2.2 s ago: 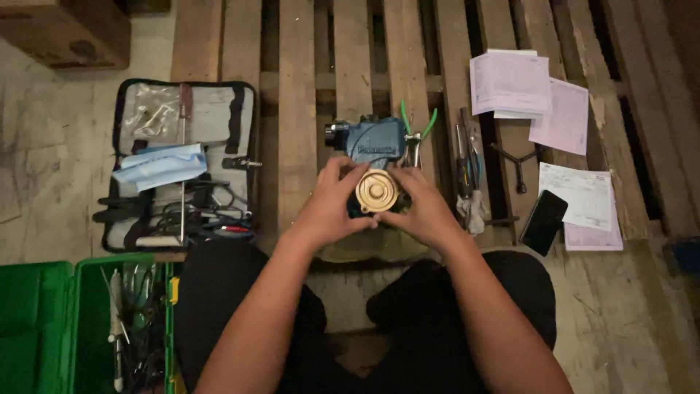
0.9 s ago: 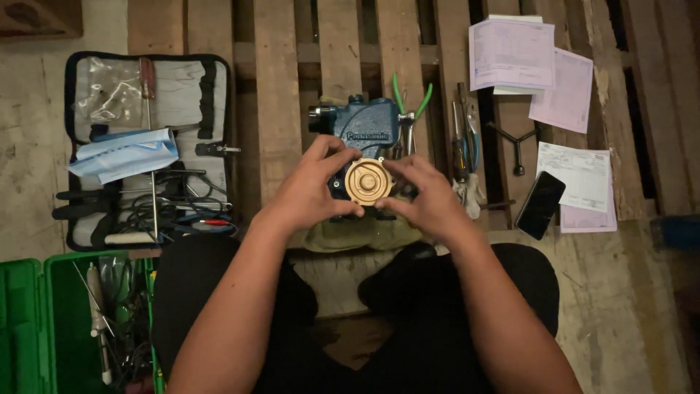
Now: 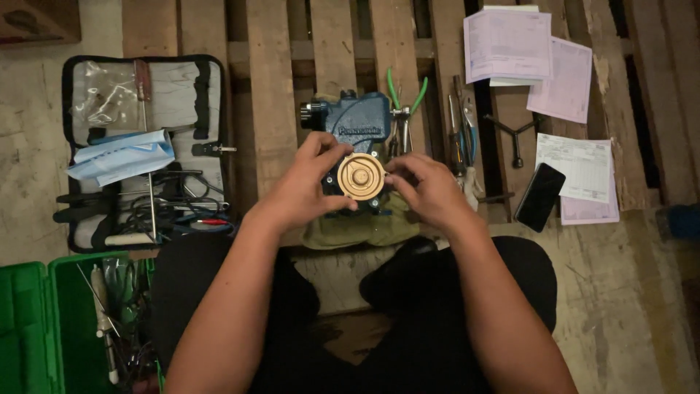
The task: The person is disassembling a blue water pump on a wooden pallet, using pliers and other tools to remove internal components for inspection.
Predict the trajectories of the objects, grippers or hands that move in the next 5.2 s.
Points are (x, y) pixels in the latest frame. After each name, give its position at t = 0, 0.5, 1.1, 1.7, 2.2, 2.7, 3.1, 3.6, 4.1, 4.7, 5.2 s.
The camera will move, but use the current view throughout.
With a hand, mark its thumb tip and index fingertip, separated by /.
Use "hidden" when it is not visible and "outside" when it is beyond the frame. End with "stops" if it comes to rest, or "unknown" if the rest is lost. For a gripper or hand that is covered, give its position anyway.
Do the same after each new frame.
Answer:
round brass pump cover: (360, 176) (361, 176) (373, 170) (373, 156) (380, 141) (372, 144) (295, 117) (278, 178) (277, 177) (279, 170) (279, 170)
left hand: (353, 212)/(350, 151) (354, 212)/(350, 151) (373, 208)/(362, 139) (349, 160)/(356, 138) (352, 159)/(359, 146) (343, 150)/(353, 142) (267, 128)/(279, 119) (260, 180)/(259, 178) (260, 180)/(263, 181) (276, 149)/(252, 114) (281, 136)/(286, 145)
right hand: (391, 183)/(389, 170) (388, 179)/(389, 170) (406, 171)/(404, 159) (406, 151)/(403, 145) (418, 137)/(414, 137) (405, 152)/(403, 150) (429, 147)/(423, 138) (438, 151)/(430, 147) (437, 157)/(429, 152) (519, 137)/(487, 156) (431, 171)/(436, 184)

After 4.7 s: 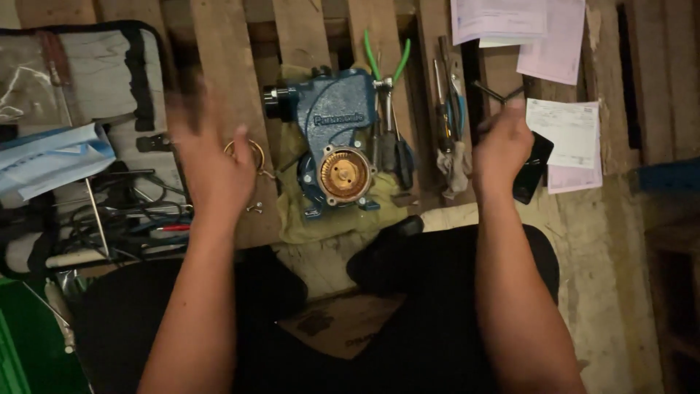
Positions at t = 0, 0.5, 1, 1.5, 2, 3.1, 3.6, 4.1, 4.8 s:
left hand: (244, 129)/(209, 89) (246, 116)/(254, 126) (204, 116)/(222, 128) (301, 164)/(289, 176) (83, 160)/(91, 154) (254, 106)/(255, 159) (261, 123)/(258, 153) (312, 156)/(316, 143) (308, 153)/(313, 146)
right hand: (521, 102)/(484, 124) (422, 142)/(427, 156) (399, 167)/(410, 172) (403, 159)/(410, 171) (416, 118)/(425, 135) (445, 167)/(445, 163) (584, 138)/(579, 135) (381, 145)/(399, 125) (382, 150)/(378, 141)

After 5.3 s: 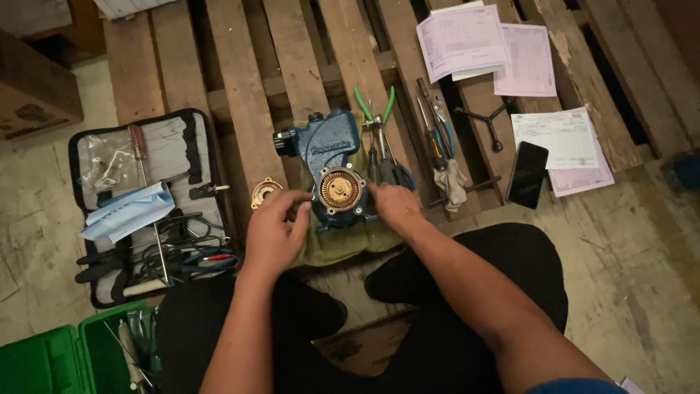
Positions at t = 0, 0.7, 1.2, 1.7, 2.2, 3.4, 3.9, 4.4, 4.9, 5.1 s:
long black-handled screwdriver: (372, 148) (372, 148) (372, 148) (376, 181) (380, 217) (371, 275) (368, 276) (373, 269) (376, 259) (374, 259)
left hand: (306, 208)/(312, 201) (308, 209)/(313, 201) (307, 209)/(311, 200) (308, 207)/(313, 198) (308, 207)/(312, 198) (342, 226)/(295, 173) (339, 224)/(296, 173) (280, 169)/(280, 167) (336, 111)/(307, 126) (335, 112)/(304, 131)
right hand: (381, 195)/(369, 185) (381, 200)/(369, 186) (372, 201)/(375, 178) (377, 209)/(373, 196) (389, 234)/(384, 220) (403, 302)/(397, 295) (407, 288)/(395, 289) (398, 290)/(402, 275) (394, 289)/(398, 282) (395, 292)/(399, 282)

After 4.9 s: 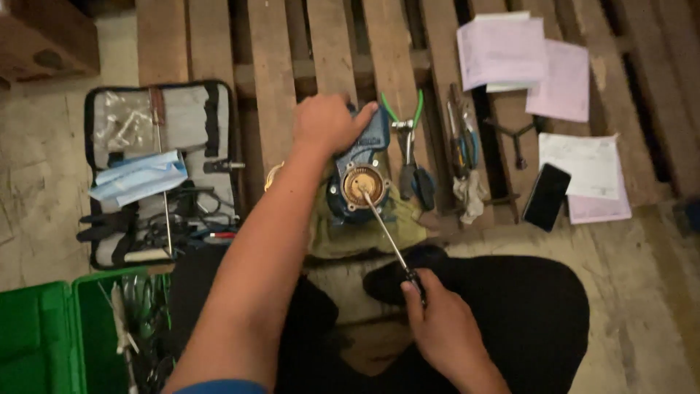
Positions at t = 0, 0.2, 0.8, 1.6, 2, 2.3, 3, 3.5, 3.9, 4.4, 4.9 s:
brass impeller disc: (363, 186) (363, 186) (363, 186) (363, 186) (365, 191) (363, 187) (309, 191) (308, 206) (309, 209) (295, 203) (281, 191)
long black-handled screwdriver: (400, 259) (397, 261) (406, 266) (391, 257) (390, 256) (398, 256) (429, 241) stops
left hand: (372, 105)/(339, 116) (371, 106)/(336, 120) (367, 106)/(335, 117) (347, 163)/(366, 143) (356, 189)/(356, 190) (356, 188)/(357, 182) (298, 199)/(303, 179) (296, 213)/(300, 196) (296, 221)/(301, 197) (284, 214)/(287, 191) (270, 205)/(266, 181)
right hand: (407, 293)/(411, 286) (405, 296)/(409, 286) (417, 300)/(427, 305) (397, 290)/(407, 295) (395, 286)/(407, 291) (410, 293)/(413, 294) (427, 279)/(424, 275) (426, 279)/(428, 271) (424, 279)/(426, 272) (425, 279)/(425, 272) (423, 277)/(424, 267)

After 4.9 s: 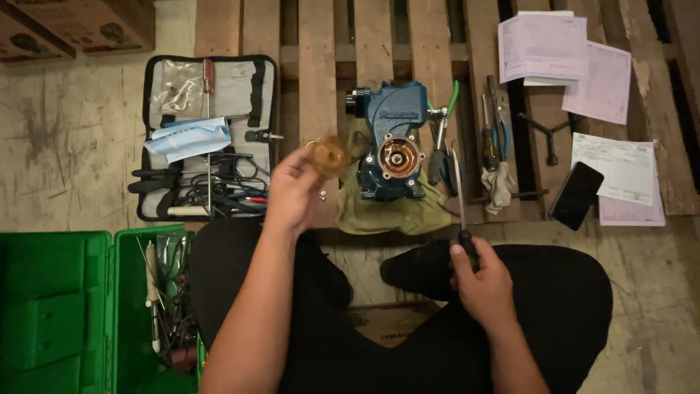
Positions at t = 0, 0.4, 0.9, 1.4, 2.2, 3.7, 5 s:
brass impeller disc: (329, 156) (309, 173) (312, 162) hidden hidden hidden hidden
long black-handled screwdriver: (462, 216) (463, 212) (455, 209) (469, 210) (500, 166) (436, 162) (436, 162)
blue water pump: (394, 135) (394, 135) (394, 135) (394, 135) (394, 135) (397, 155) (389, 31)
left hand: (318, 168)/(317, 146) (298, 179)/(299, 171) (305, 169)/(306, 160) (307, 166)/(315, 170) (363, 179)/(357, 168) (353, 121)/(342, 135) (383, 72)/(377, 16)
right hand: (456, 251)/(457, 244) (460, 251)/(460, 244) (456, 252)/(453, 248) (479, 255)/(479, 252) (493, 201)/(504, 196) (452, 122)/(453, 132) (422, 50)/(422, 47)

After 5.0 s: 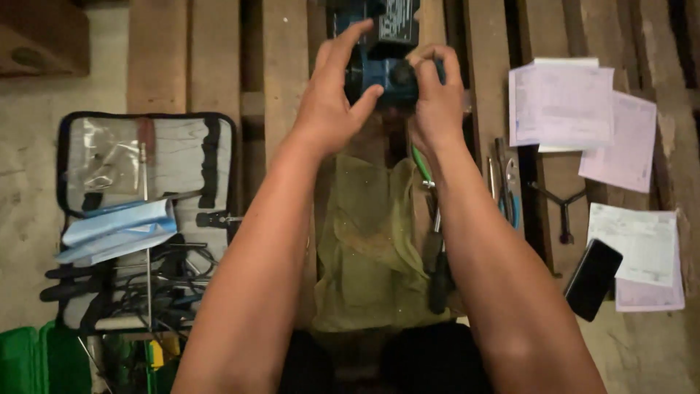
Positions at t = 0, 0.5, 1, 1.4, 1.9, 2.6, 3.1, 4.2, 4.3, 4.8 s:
blue water pump: (383, 57) (378, 81) (377, 96) (375, 104) (376, 110) (376, 107) (381, 111) (374, 110) (377, 109) (380, 117)
left hand: (371, 93)/(365, 25) (359, 115)/(363, 57) (362, 139)/(361, 98) (367, 140)/(356, 113) (365, 146)/(355, 121) (358, 97)/(351, 90) (363, 115)/(359, 108) (348, 99)/(339, 95) (354, 97)/(345, 95) (359, 117)/(354, 107)
right hand: (420, 66)/(420, 62) (402, 88)/(405, 76) (410, 106)/(400, 93) (403, 101)/(393, 96) (403, 107)/(392, 102) (404, 80)/(395, 91) (410, 101)/(399, 98) (394, 80)/(389, 92) (401, 82)/(392, 94) (411, 97)/(397, 101)

